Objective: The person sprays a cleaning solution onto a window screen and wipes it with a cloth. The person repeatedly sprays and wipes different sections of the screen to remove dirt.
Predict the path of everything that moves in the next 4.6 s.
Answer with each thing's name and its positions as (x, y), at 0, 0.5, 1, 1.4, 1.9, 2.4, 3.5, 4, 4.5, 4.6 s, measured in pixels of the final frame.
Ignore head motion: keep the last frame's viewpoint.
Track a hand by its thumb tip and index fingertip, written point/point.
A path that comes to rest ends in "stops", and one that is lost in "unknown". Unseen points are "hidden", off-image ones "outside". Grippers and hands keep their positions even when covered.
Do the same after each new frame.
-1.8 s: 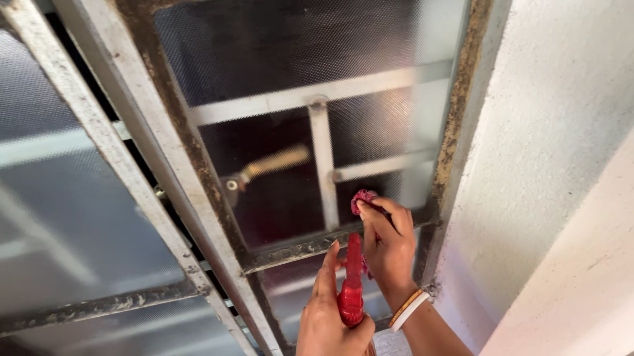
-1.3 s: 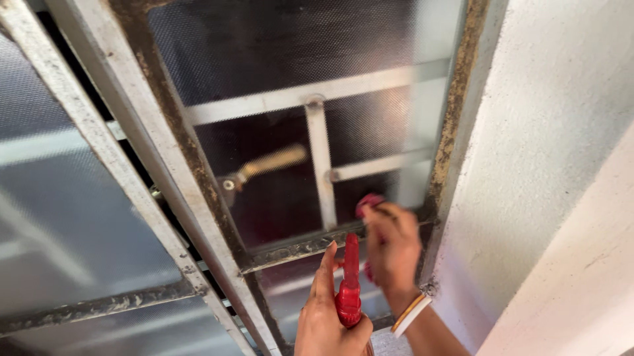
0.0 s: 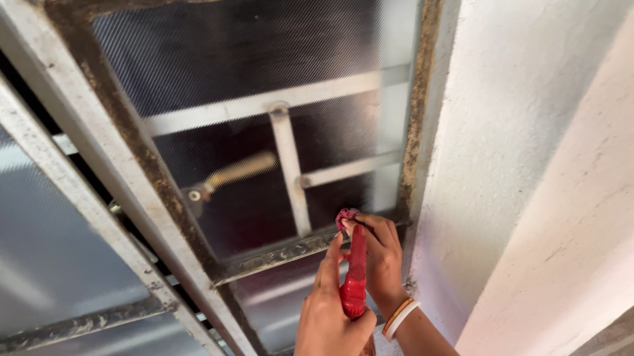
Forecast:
spray bottle with red nozzle: (354, 301) (386, 281) (362, 304) (356, 308) (346, 310) (338, 310) (326, 309) (325, 311) (321, 312) (320, 312)
dark pink cloth: (346, 219) (392, 208) (392, 199) (391, 165) (391, 165) (385, 159) (377, 140) (345, 139) (329, 137) (337, 130)
left hand: (361, 308)/(331, 238) (391, 296)/(356, 223) (369, 314)/(337, 237) (364, 318)/(331, 239) (354, 319)/(320, 239) (346, 318)/(312, 240) (333, 315)/(299, 239) (331, 317)/(300, 242) (325, 319)/(296, 243) (321, 317)/(293, 241)
right hand: (348, 243)/(350, 220) (389, 224)/(390, 205) (393, 207)/(391, 195) (391, 179)/(392, 164) (391, 181)/(389, 166) (390, 176)/(384, 157) (388, 161)/(377, 133) (362, 162)/(346, 134) (343, 162)/(326, 132) (355, 157)/(337, 126)

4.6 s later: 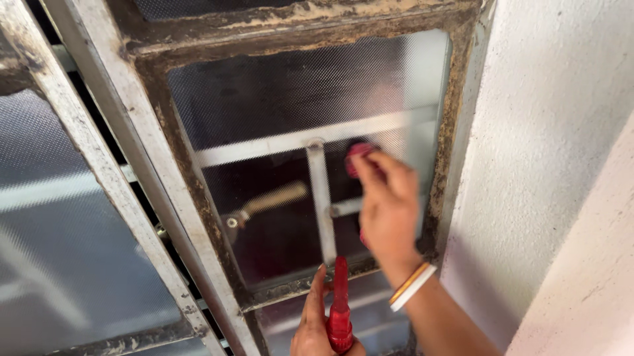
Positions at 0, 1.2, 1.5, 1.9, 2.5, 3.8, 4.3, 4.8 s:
spray bottle with red nozzle: (340, 333) (372, 253) (344, 294) (332, 320) (300, 355) outside outside (312, 282)
dark pink cloth: (360, 159) (413, 139) (373, 141) (418, 111) (412, 99) (339, 95) (332, 67) (340, 83)
left hand: (341, 338)/(314, 262) (387, 266)/(338, 172) (364, 306)/(309, 217) (353, 333)/(297, 238) outside/(258, 260) outside/(232, 281) outside/(229, 270) (341, 318)/(245, 168)
right hand: (375, 184)/(360, 156) (415, 158)/(409, 131) (379, 164)/(367, 138) (417, 140)/(413, 105) (404, 141)/(405, 96) (365, 147)/(337, 95) (354, 138)/(323, 74) (327, 165)/(331, 99)

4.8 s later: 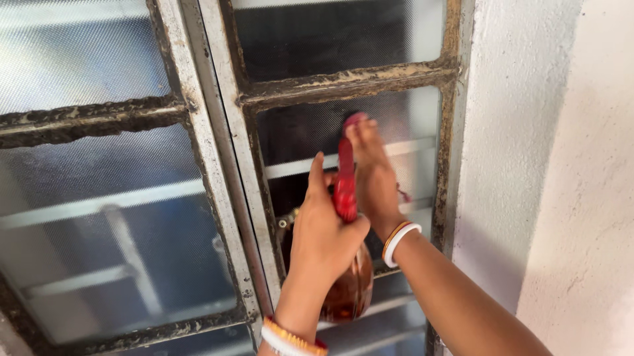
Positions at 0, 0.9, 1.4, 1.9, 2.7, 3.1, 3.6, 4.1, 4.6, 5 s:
spray bottle with red nozzle: (346, 206) (309, 235) (283, 247) (280, 253) (279, 254) (271, 255) (279, 253) (289, 252) (279, 262) (277, 258)
dark pink cloth: (355, 124) (327, 106) (313, 109) (269, 135) (315, 141) (280, 160) (276, 178) (288, 193) (329, 168) (273, 186)
left hand: (359, 219)/(316, 158) (324, 244)/(273, 183) (299, 254)/(247, 191) (294, 260)/(248, 197) (291, 261)/(249, 201) (283, 263)/(241, 202) (292, 259)/(252, 200) (302, 258)/(263, 197) (290, 270)/(253, 209) (289, 263)/(250, 206)
right hand: (348, 166)/(350, 131) (334, 147)/(322, 105) (320, 150)/(312, 105) (293, 171)/(268, 136) (323, 178)/(308, 138) (298, 200)/(279, 164) (285, 209)/(277, 179) (294, 223)/(289, 198) (338, 197)/(325, 161) (278, 218)/(277, 185)

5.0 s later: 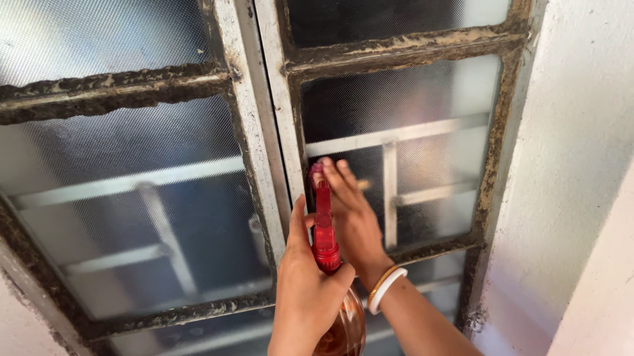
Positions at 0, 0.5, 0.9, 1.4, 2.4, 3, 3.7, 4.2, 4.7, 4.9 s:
spray bottle with red nozzle: (327, 257) (328, 261) (325, 265) (322, 265) (317, 263) (325, 266) (331, 261) (330, 263) (320, 269) (324, 274)
dark pink cloth: (316, 172) (326, 173) (338, 102) (336, 89) (325, 175) (344, 171) (339, 166) (327, 168) (338, 199) (338, 211)
left hand: (341, 264)/(295, 197) (343, 269)/(297, 198) (337, 274)/(289, 202) (335, 276)/(286, 199) (331, 270)/(287, 205) (338, 271)/(294, 206) (345, 266)/(305, 201) (343, 269)/(304, 209) (333, 276)/(295, 215) (339, 279)/(298, 217)
right hand: (321, 208)/(321, 172) (344, 200)/(327, 171) (348, 146)/(332, 103) (340, 115)/(329, 79) (338, 194)/(317, 176) (356, 193)/(339, 174) (346, 191)/(334, 171) (343, 196)/(325, 172) (353, 221)/(335, 202) (354, 235)/(334, 215)

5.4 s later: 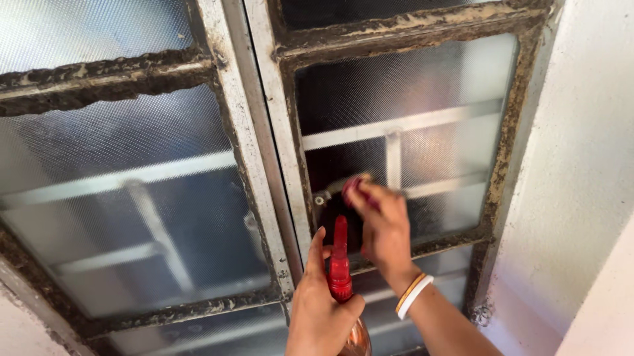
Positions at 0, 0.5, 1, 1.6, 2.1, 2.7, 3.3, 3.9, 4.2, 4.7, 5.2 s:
spray bottle with red nozzle: (341, 287) (332, 285) (326, 284) (327, 279) (320, 279) (320, 278) (326, 288) (358, 290) (349, 292) (339, 287) (348, 283)
dark pink cloth: (355, 192) (343, 189) (364, 159) (339, 198) (337, 216) (333, 225) (370, 239) (376, 230) (379, 216) (383, 238) (392, 237)
left hand: (352, 299)/(315, 227) (344, 293)/(306, 224) (336, 293)/(301, 225) (342, 287)/(305, 219) (332, 288)/(297, 221) (332, 285)/(299, 222) (335, 298)/(306, 234) (362, 300)/(337, 240) (357, 302)/(329, 237) (348, 293)/(320, 230) (356, 292)/(330, 230)
right hand: (363, 214)/(355, 195) (354, 208)/(344, 191) (372, 176)/(358, 153) (343, 220)/(337, 201) (353, 243)/(334, 222) (342, 252)/(325, 230) (376, 250)/(368, 241) (378, 244)/(376, 231) (378, 231)/(378, 218) (382, 243)/(381, 233) (391, 240)/(392, 230)

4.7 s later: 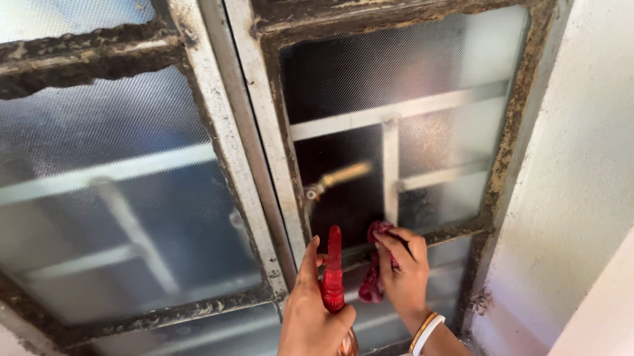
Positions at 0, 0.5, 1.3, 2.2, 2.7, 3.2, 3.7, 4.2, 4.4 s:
spray bottle with red nozzle: (333, 298) (343, 292) (354, 287) (364, 285) (366, 288) (372, 288) (379, 286) (381, 286) (386, 286)
dark pink cloth: (379, 238) (389, 237) (371, 231) (448, 218) (434, 222) (432, 217) (436, 210) (468, 195) (414, 208)
left hand: (343, 304)/(309, 233) (352, 302)/(320, 232) (364, 295)/(332, 227) (375, 296)/(341, 226) (377, 298)/(343, 228) (383, 296)/(348, 229) (389, 294)/(355, 227) (390, 296)/(354, 229) (396, 296)/(361, 228)
right hand: (379, 243)/(378, 232) (388, 239)/(389, 229) (373, 245)/(372, 236) (443, 218)/(447, 209) (435, 225)/(436, 215) (431, 222)/(434, 212) (435, 216)/(436, 205) (462, 198)/(466, 187) (417, 219)/(416, 205)

